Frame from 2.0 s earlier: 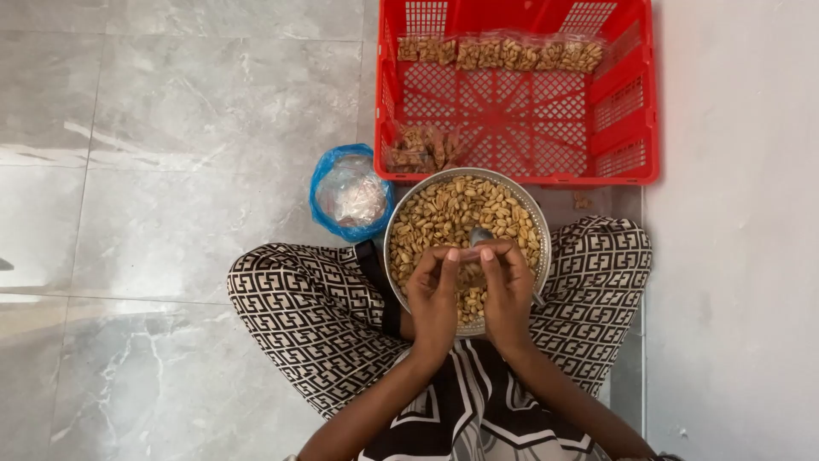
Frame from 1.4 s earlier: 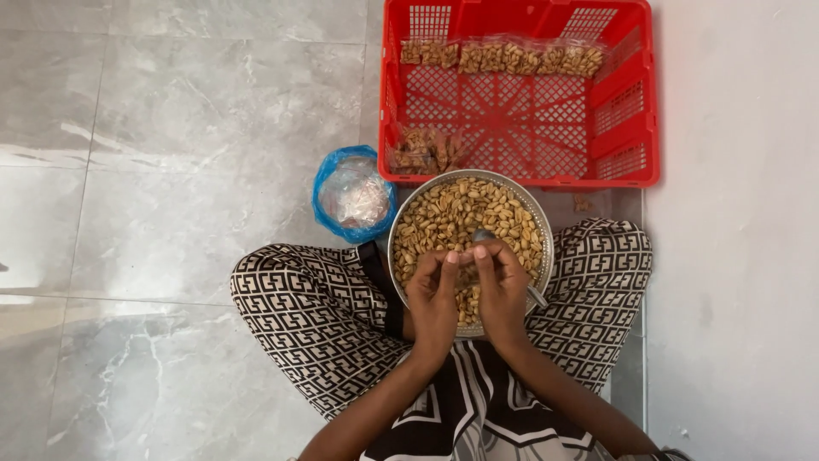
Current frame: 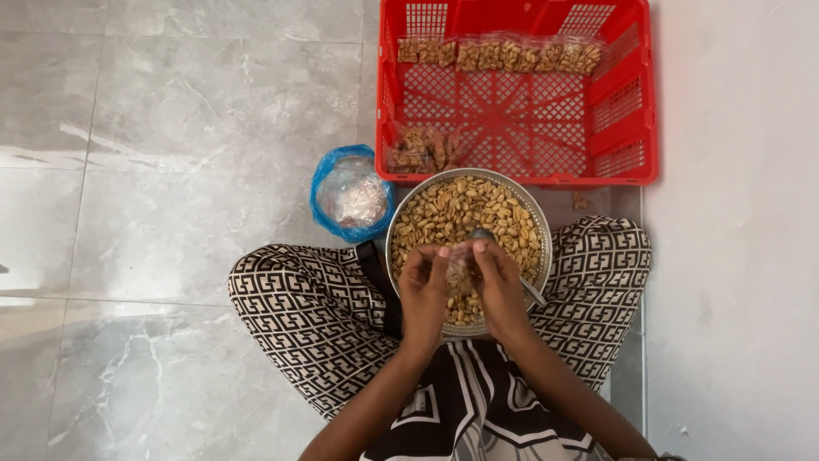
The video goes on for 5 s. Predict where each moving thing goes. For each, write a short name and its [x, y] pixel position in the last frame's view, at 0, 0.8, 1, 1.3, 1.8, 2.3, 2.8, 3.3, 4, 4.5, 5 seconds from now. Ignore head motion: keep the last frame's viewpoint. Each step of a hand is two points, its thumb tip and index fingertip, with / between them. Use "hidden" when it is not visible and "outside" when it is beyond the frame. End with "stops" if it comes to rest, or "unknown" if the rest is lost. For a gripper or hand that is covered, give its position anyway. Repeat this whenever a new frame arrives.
small clear bag of peanuts: [459, 266] [464, 267] [464, 267] [464, 269] [469, 275] [469, 281] [466, 276] [466, 274] [460, 267] [463, 261] [467, 271]
left hand: [447, 249]/[453, 254] [439, 254]/[452, 272] [437, 253]/[452, 274] [434, 253]/[449, 276] [444, 256]/[453, 281] [450, 260]/[458, 285] [448, 255]/[454, 286] [443, 256]/[447, 286] [432, 248]/[444, 273] [447, 253]/[451, 264] [436, 253]/[446, 287]
right hand: [480, 245]/[457, 249] [487, 247]/[480, 283] [490, 245]/[486, 290] [479, 252]/[502, 290] [468, 266]/[491, 280] [464, 266]/[468, 307] [481, 256]/[490, 304] [489, 255]/[495, 296] [463, 278]/[455, 244] [471, 265]/[464, 276] [459, 280]/[457, 288]

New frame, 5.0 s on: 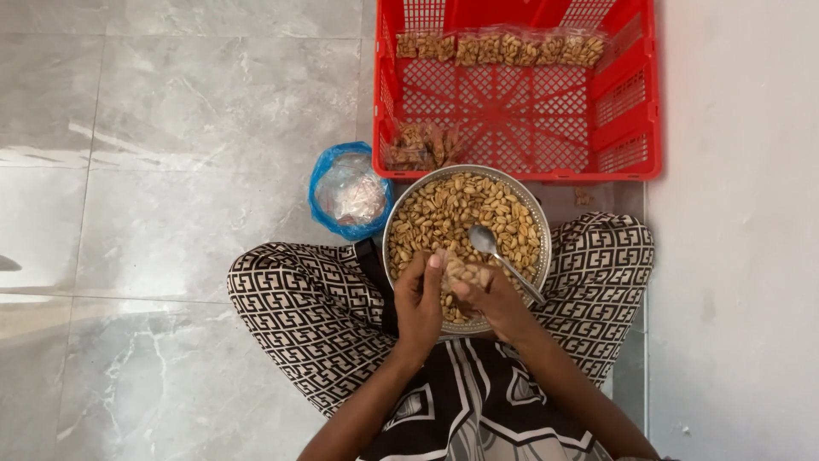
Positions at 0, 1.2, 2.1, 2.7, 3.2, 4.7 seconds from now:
small clear bag of peanuts: [465, 271] [459, 279] [449, 271] [449, 270] [452, 275] [454, 258]
left hand: [433, 254]/[444, 287] [434, 253]/[450, 280] [428, 243]/[434, 280] [441, 246]/[442, 274] [456, 252]/[455, 269] [432, 236]/[448, 245]
right hand: [457, 281]/[455, 288] [472, 263]/[475, 308] [472, 263]/[468, 302] [460, 277]/[455, 289] [459, 262]/[440, 272] [470, 230]/[453, 261]

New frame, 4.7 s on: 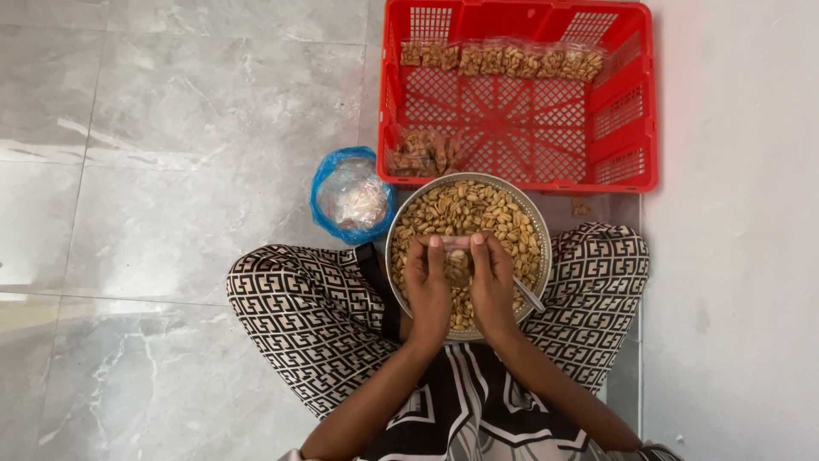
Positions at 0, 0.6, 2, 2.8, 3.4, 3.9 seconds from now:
left hand: [435, 238]/[450, 247] [442, 236]/[454, 244] [458, 238]/[470, 247] [448, 237]/[467, 242] [478, 265]/[475, 256] [464, 265]/[463, 260]
right hand: [474, 232]/[456, 263] [466, 236]/[460, 236] [479, 237]/[469, 250] [473, 230]/[461, 251] [488, 234]/[479, 249] [483, 233]/[477, 248]

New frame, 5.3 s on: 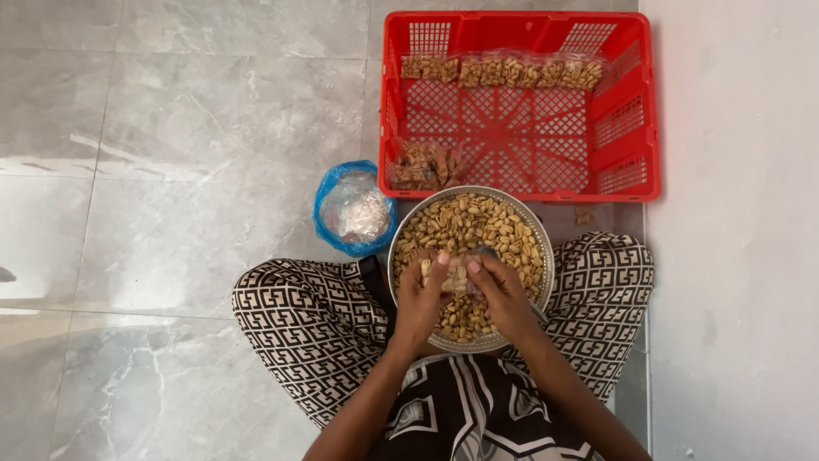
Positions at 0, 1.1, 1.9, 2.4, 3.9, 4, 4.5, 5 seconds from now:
small clear bag of peanuts: [454, 273] [516, 200] [456, 101] [432, 80] stops
left hand: [444, 248]/[446, 274] [329, 259]/[317, 252] [260, 256]/[255, 263] [262, 250]/[257, 259] [298, 242]/[288, 224] [342, 238]/[336, 199] [370, 234]/[353, 215] [372, 229]/[362, 203]
right hand: [476, 260]/[461, 286] [510, 201]/[519, 200] [458, 98]/[461, 98] [438, 77]/[437, 75] [605, 195]/[594, 181] [603, 196]/[593, 181] [606, 215]/[602, 201] [597, 221]/[595, 209]

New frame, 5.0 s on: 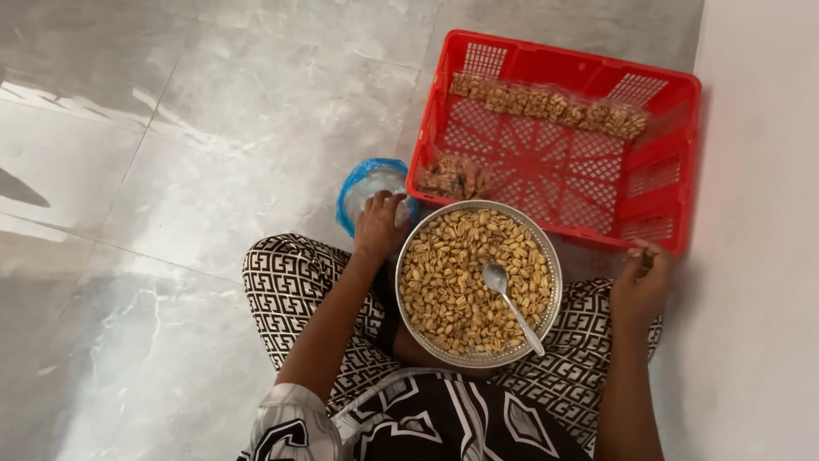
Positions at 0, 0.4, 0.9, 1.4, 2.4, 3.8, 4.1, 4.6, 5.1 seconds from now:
small empty clear plastic bag: hidden [362, 202] [437, 258] [448, 278] [463, 281] [478, 281] [480, 283] [477, 288] [463, 282]
left hand: [407, 222]/[402, 195] [349, 202]/[354, 187] [429, 252]/[423, 248] [423, 258]/[430, 268] [474, 298]/[465, 257] [459, 300]/[465, 296] [465, 306]/[468, 292] [467, 304]/[464, 302] [453, 301]/[452, 297]
right hand: [637, 256]/[638, 244] [639, 257]/[640, 243] [488, 281]/[485, 268] [475, 284]/[473, 294] [476, 291]/[482, 285] [463, 309]/[471, 301] [463, 308]/[469, 303] [473, 310]/[478, 302] [466, 312]/[463, 299]

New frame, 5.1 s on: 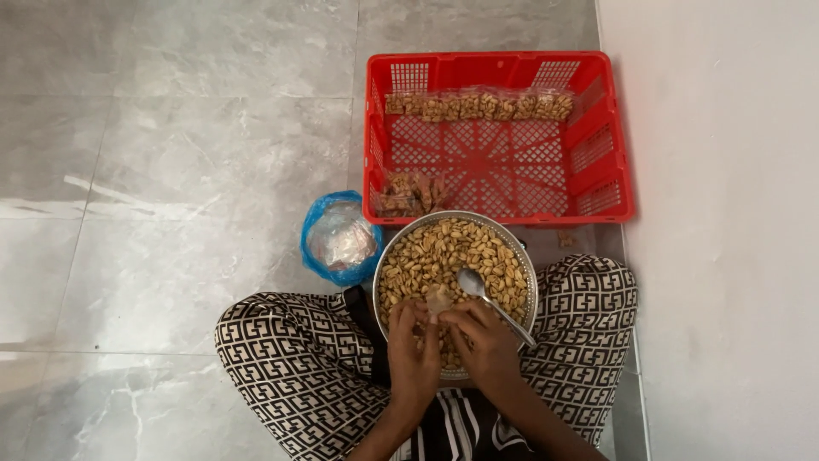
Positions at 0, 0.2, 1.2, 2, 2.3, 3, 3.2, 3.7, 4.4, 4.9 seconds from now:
small empty clear plastic bag: [439, 301] [434, 311] [426, 315] [432, 316] [428, 312] [418, 310] [417, 310] [419, 307] [423, 307] [432, 303]
metal spoon: [482, 295] [482, 295] [482, 295] [482, 295] [482, 295] [484, 296] [486, 295] [492, 306] [461, 300] [507, 294]
left hand: [434, 321]/[432, 318] [436, 319]/[435, 326] [411, 313]/[393, 285] [435, 323]/[429, 286] [436, 319]/[428, 290] [438, 317]/[423, 283] [436, 314]/[422, 280] [442, 312]/[423, 279] [446, 314]/[423, 277] [455, 309]/[429, 270]
right hand: [449, 329]/[443, 318] [441, 333]/[437, 313] [440, 324]/[443, 319] [437, 323]/[441, 318] [440, 322]/[434, 310] [510, 324]/[509, 305] [516, 318]/[510, 305] [536, 295]/[521, 293] [503, 299]/[487, 296] [569, 295]/[542, 293]

